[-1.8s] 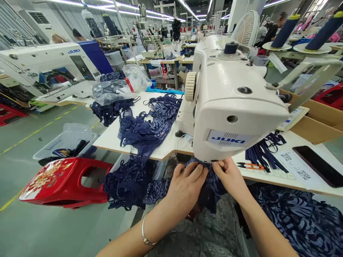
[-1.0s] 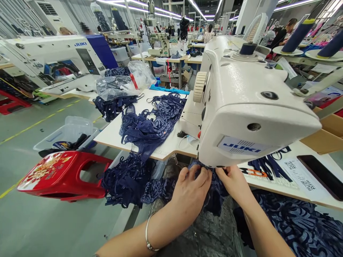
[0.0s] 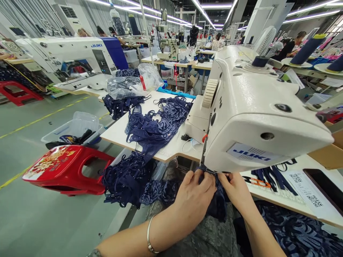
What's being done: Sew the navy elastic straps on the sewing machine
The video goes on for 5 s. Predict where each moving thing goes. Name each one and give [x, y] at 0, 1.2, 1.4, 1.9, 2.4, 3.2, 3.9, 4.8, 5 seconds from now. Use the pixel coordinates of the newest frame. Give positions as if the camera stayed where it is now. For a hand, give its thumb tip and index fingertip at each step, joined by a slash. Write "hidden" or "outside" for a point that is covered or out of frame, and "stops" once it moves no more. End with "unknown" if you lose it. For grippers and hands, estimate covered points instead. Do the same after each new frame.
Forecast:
navy patterned bra: [218, 197] [217, 198] [218, 198] [214, 196] [215, 195] [244, 243] [219, 216] [205, 204] [205, 204]
navy elastic strap: hidden hidden hidden hidden hidden hidden [272, 172] [234, 175] [227, 175]
left hand: [211, 186]/[213, 176] [210, 191]/[213, 179] [210, 191]/[214, 179] [205, 188]/[212, 178] [202, 187]/[212, 177] [237, 215]/[236, 212] [221, 194]/[215, 182] [204, 187]/[214, 185] [207, 189]/[216, 186]
right hand: [218, 172]/[220, 175] [219, 171]/[219, 170] [219, 171]/[220, 171] [219, 170]/[217, 168] [222, 171]/[216, 176] [248, 207]/[239, 207] [272, 157]/[274, 164] [226, 176]/[224, 172] [220, 179]/[220, 171]

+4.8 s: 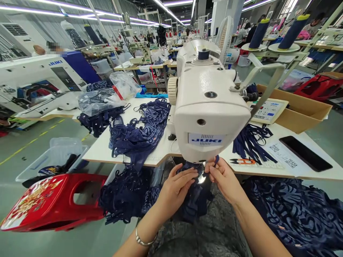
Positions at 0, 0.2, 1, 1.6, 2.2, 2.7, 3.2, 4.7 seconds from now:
navy patterned bra: [194, 196] [194, 196] [193, 198] [192, 199] [197, 200] [201, 200] stops
navy elastic strap: [215, 162] [211, 164] [210, 164] [214, 162] [206, 163] hidden hidden hidden
left hand: [191, 180]/[200, 176] [194, 182]/[201, 177] [195, 181]/[201, 177] [197, 185]/[205, 179] [200, 185]/[203, 173] [202, 181]/[202, 171] stops
right hand: [208, 165]/[208, 162] [205, 169]/[205, 161] [204, 166]/[206, 166] [204, 166]/[205, 168] [203, 160]/[204, 161] [203, 156]/[202, 157] [201, 154]/[195, 149] [201, 155]/[194, 149]

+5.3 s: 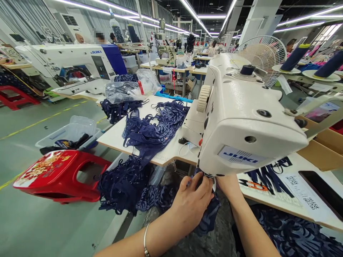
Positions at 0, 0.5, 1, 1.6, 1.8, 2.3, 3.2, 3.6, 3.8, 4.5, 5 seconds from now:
navy patterned bra: [209, 213] [206, 211] [213, 216] [202, 209] [208, 208] [212, 203] [215, 199] [220, 198] [222, 197] [191, 186] [185, 181]
left hand: [211, 193]/[213, 180] [208, 189]/[209, 179] [206, 191]/[215, 182] [199, 191]/[194, 196] [203, 198]/[210, 189] [208, 193]/[212, 183] [206, 192]/[211, 180] [205, 193]/[209, 180] [211, 197]/[211, 182] [179, 185]/[187, 170] [198, 197]/[206, 191]
right hand: [211, 166]/[206, 161] [215, 164]/[210, 160] [215, 193]/[212, 199] [211, 187]/[205, 188] [211, 181]/[210, 185] [216, 176]/[218, 176] [220, 178]/[219, 179] [249, 196]/[248, 192] [251, 197]/[251, 196] [227, 185]/[227, 179] [214, 182]/[214, 177]

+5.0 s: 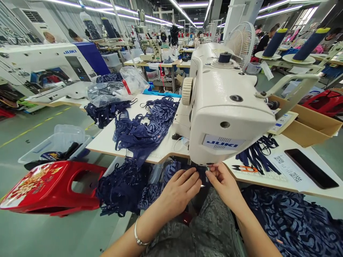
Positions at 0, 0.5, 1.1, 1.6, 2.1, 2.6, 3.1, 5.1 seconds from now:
navy patterned bra: [180, 175] [177, 174] [175, 173] [175, 174] [175, 174] [175, 174] [175, 175] [239, 207]
left hand: [193, 188]/[201, 181] [191, 187]/[200, 181] [184, 182]/[202, 175] [187, 182]/[201, 174] [190, 184]/[202, 174] [191, 184]/[202, 174] [191, 184]/[202, 174] [168, 190]/[165, 198]
right hand: [207, 171]/[208, 167] [208, 169]/[206, 168] [210, 170]/[202, 161] [209, 167]/[201, 164] [209, 168]/[204, 171] [208, 168]/[201, 167] [208, 168]/[206, 173] unknown

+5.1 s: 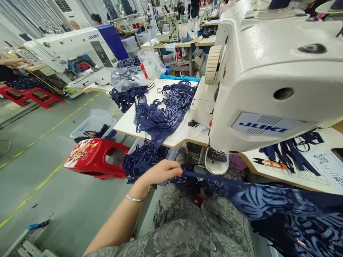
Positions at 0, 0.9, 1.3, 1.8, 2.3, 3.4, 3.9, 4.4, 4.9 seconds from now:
navy patterned bra: [260, 200] [246, 193] [220, 194] [220, 195] [223, 193] [198, 181] [194, 178] [191, 175] [191, 175]
navy elastic strap: hidden [274, 176] [223, 174] [225, 175] [233, 180] [226, 185] [234, 182] [239, 185] [247, 195]
left hand: [183, 171]/[180, 179] [171, 143]/[173, 146] [220, 174]/[220, 179] [220, 183]/[223, 181] [227, 183]/[227, 179] [227, 190]/[224, 189] [225, 191]/[225, 193] [219, 189]/[223, 190] [221, 191]/[227, 189]

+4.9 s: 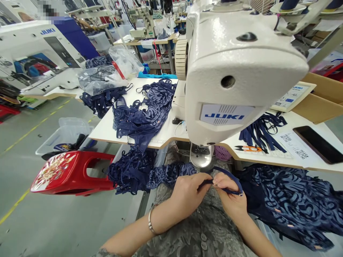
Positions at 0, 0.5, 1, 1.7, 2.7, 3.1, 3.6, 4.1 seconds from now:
navy patterned bra: [177, 173] [178, 175] [176, 175] [179, 169] [178, 163] stops
navy elastic strap: [229, 182] [217, 173] [221, 174] [210, 152] hidden hidden hidden hidden
left hand: [207, 183]/[212, 181] [219, 191]/[212, 192] [211, 185]/[208, 190] [195, 164]/[203, 158] [207, 166]/[206, 154] [207, 165]/[206, 152] stops
right hand: [216, 184]/[216, 189] [213, 169]/[213, 178] [213, 181]/[212, 183] [206, 154]/[209, 156] [208, 140]/[203, 135] [207, 137]/[201, 131] [207, 138]/[202, 131] [205, 137]/[200, 134]

